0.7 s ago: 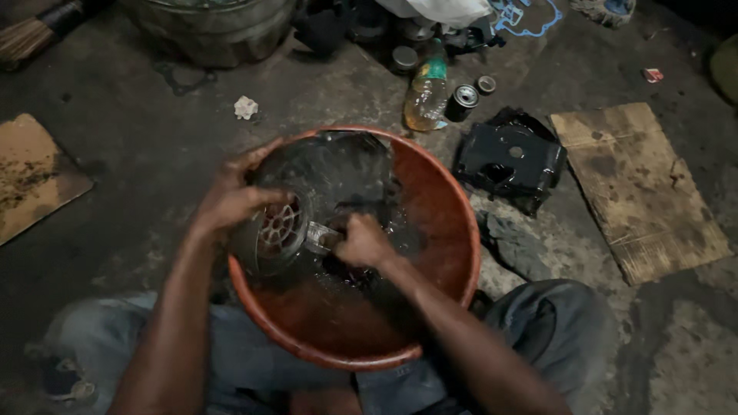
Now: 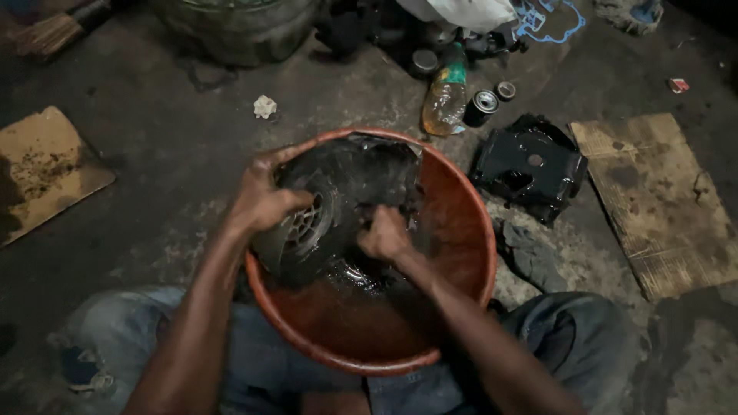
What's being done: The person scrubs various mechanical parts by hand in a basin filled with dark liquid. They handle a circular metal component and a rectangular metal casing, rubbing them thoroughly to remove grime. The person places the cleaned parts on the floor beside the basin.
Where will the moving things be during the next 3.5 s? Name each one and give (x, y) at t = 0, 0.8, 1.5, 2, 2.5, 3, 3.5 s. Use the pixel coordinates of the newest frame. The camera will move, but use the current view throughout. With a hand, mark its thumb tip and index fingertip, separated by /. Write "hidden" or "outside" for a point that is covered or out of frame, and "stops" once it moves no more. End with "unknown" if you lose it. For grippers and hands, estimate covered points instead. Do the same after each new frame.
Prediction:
small cleaning brush: (366, 217) (361, 250) (374, 243) (381, 240) (374, 234) (387, 227) (364, 245)
right hand: (351, 230)/(358, 231) (373, 246)/(368, 234) (384, 241)/(383, 230) (383, 240)/(377, 225) (373, 237)/(368, 220) (399, 237)/(393, 223) (383, 250)/(388, 248)

